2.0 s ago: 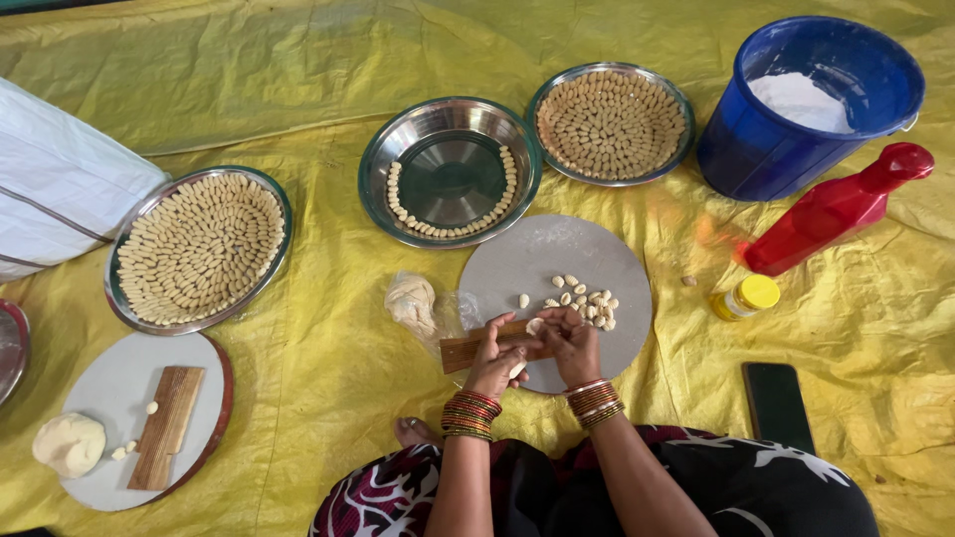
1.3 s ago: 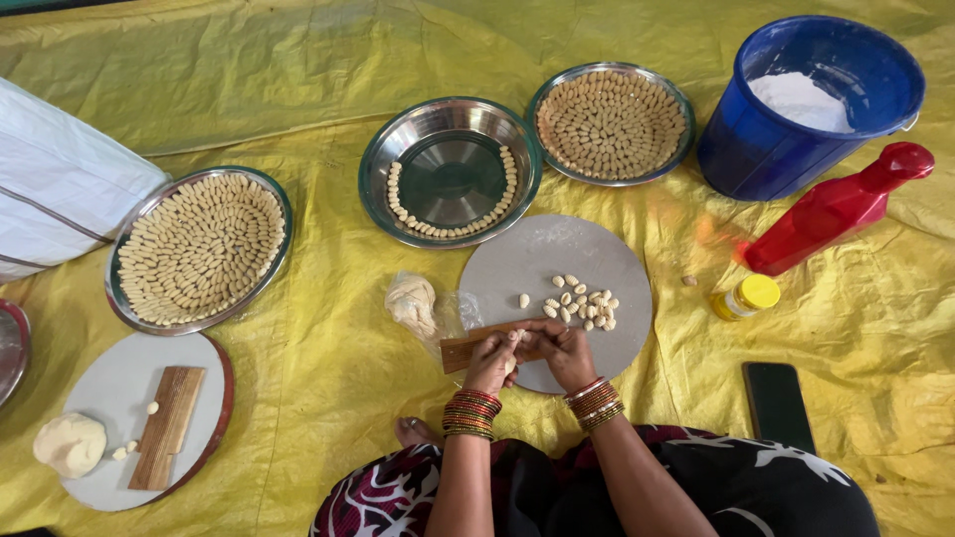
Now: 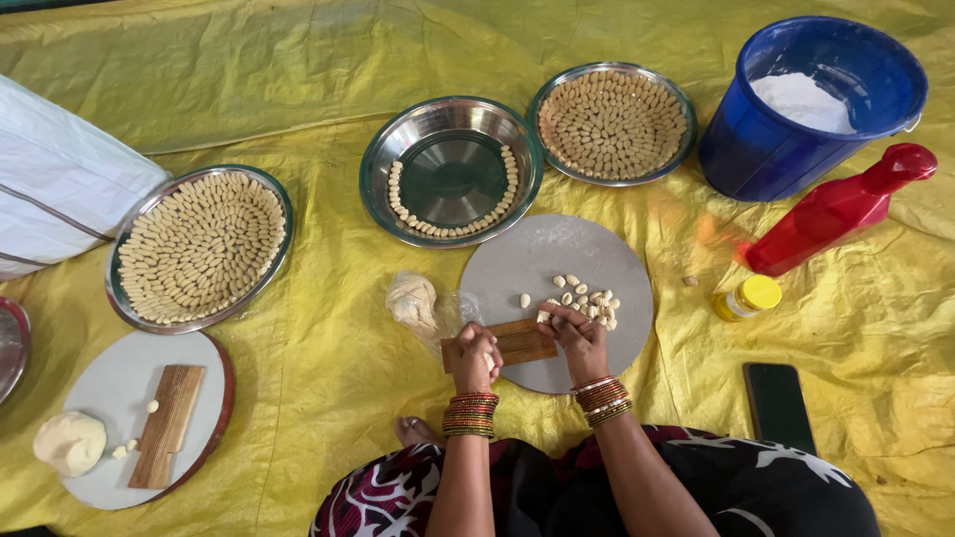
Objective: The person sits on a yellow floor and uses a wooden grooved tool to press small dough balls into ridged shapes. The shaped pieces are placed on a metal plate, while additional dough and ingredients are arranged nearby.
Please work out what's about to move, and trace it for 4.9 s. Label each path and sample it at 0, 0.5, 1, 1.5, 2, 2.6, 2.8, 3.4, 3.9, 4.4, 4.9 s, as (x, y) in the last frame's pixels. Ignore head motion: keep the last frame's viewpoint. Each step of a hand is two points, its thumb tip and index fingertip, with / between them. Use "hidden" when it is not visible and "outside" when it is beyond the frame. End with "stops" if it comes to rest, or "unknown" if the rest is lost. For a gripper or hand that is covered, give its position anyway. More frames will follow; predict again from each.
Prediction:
small dough piece: (543, 316) (550, 321) (546, 329) (521, 341) (520, 341) (529, 340) (531, 339) (541, 341) (549, 339) (563, 319) (544, 281)
left hand: (489, 332)/(491, 341) (449, 345)/(426, 333) (468, 335)/(457, 357) (486, 332)/(468, 354) (490, 328)/(469, 354) (488, 330)/(466, 356) (486, 331)/(466, 356) (485, 333)/(465, 358) (474, 333)/(460, 357) (457, 329)/(445, 355) (469, 324)/(475, 329)
right hand: (554, 319)/(545, 309) (559, 314)/(550, 314) (546, 327)/(543, 323) (526, 341)/(520, 334) (523, 341)/(524, 334) (536, 338)/(536, 335) (539, 339)/(539, 335) (551, 341)/(551, 339) (561, 336)/(552, 332) (564, 324)/(565, 313) (526, 341)/(521, 328)

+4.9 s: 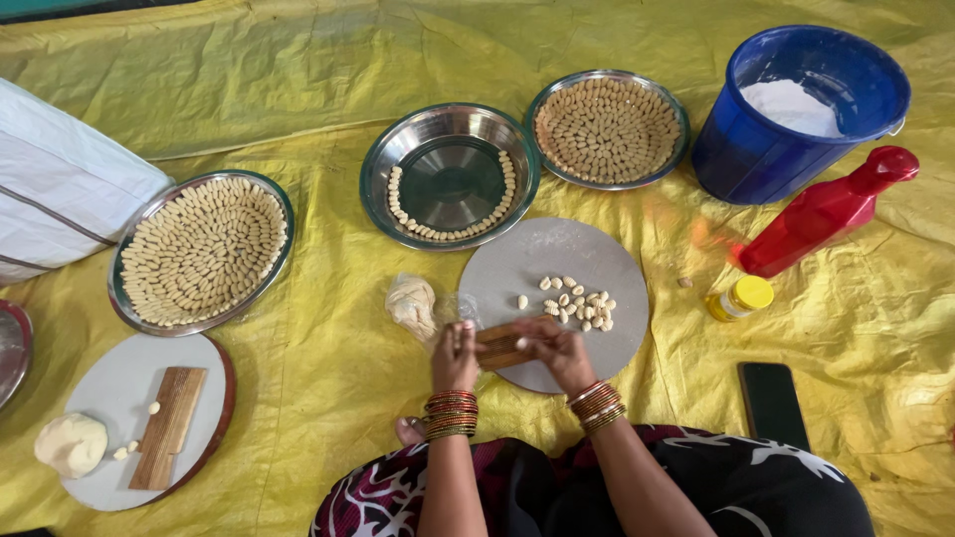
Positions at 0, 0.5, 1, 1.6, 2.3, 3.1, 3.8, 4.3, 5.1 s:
small dough piece: hidden hidden hidden (517, 350) (538, 324) (548, 325) (553, 319) (523, 339) (527, 341)
left hand: (468, 324)/(474, 328) (487, 316)/(494, 312) (513, 331)/(497, 310) (517, 328)/(494, 307) (498, 327)/(484, 302) (466, 352)/(433, 346) (479, 337)/(460, 357) (485, 333)/(468, 351) (479, 333)/(458, 354)
right hand: (524, 340)/(520, 327) (505, 365)/(500, 355) (517, 353)/(508, 345) (515, 349)/(513, 343) (546, 326)/(542, 316) (553, 322)/(549, 319) (549, 318)/(541, 325) (528, 340)/(524, 335) (534, 341)/(535, 336)

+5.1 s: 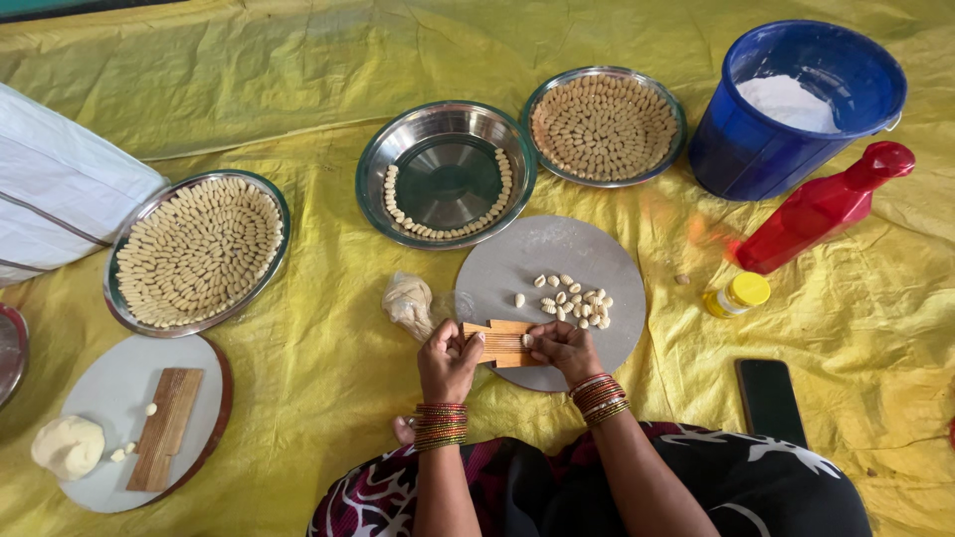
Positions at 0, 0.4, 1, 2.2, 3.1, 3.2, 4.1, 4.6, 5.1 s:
small lump of dough: hidden hidden hidden hidden hidden (502, 373) (505, 364) (508, 361) (484, 361)
small dough piece: (527, 340) (534, 341) (541, 342) hidden (543, 292) stops
small dough piece: hidden hidden hidden hidden hidden hidden hidden (525, 343) (540, 322)
left hand: (478, 332)/(458, 354) (477, 334)/(456, 355) (477, 336)/(455, 356) (463, 331)/(449, 348) (470, 323)/(459, 331) (484, 322)/(484, 314) (515, 337)/(510, 326) (516, 342)/(501, 324) (475, 341)/(478, 326)
right hand: (534, 340)/(535, 335) (543, 340)/(542, 335) (556, 341)/(551, 340) (542, 344)/(543, 340) (517, 349)/(512, 338) (505, 371)/(494, 351) (520, 355)/(515, 349) (525, 343)/(522, 338) (556, 329)/(544, 326)

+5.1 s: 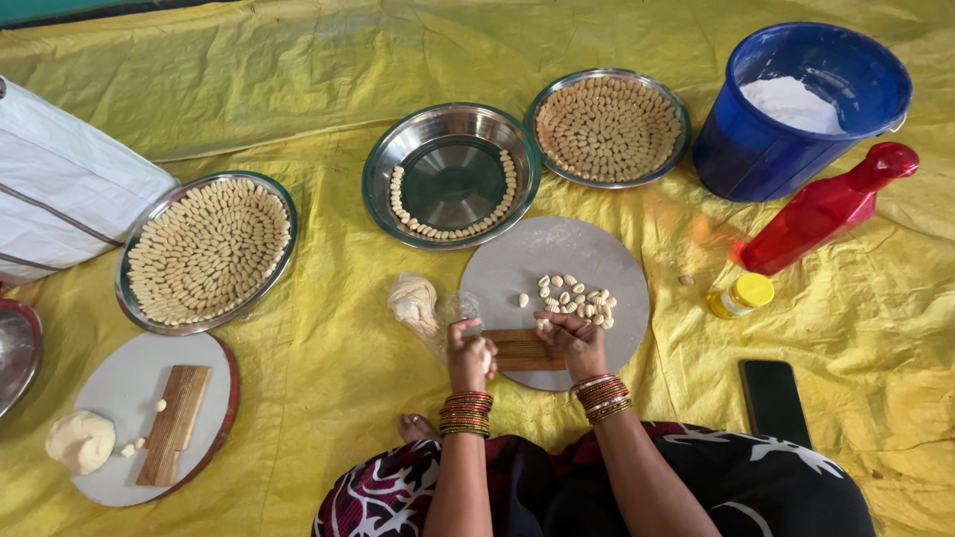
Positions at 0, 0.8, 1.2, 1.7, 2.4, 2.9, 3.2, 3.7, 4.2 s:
small lump of dough: (486, 359) hidden hidden hidden hidden (465, 350) (463, 351) hidden hidden
small dough piece: (542, 321) (548, 330) (547, 331) (529, 335) (529, 339) (538, 343) stops
left hand: (477, 340)/(480, 325) (467, 342)/(454, 357) (480, 347)/(460, 365) (496, 326)/(481, 351) (498, 325)/(485, 345) (495, 329)/(481, 345) (493, 330)/(482, 343) (490, 331)/(479, 346) (487, 328)/(465, 358)
right hand: (558, 328)/(546, 325) (557, 318)/(549, 321) (553, 322)/(546, 328) (532, 334)/(529, 332) (532, 338)/(537, 336) (547, 340)/(546, 338) (553, 342)/(554, 339) (564, 344)/(559, 342) (541, 345)/(550, 341)

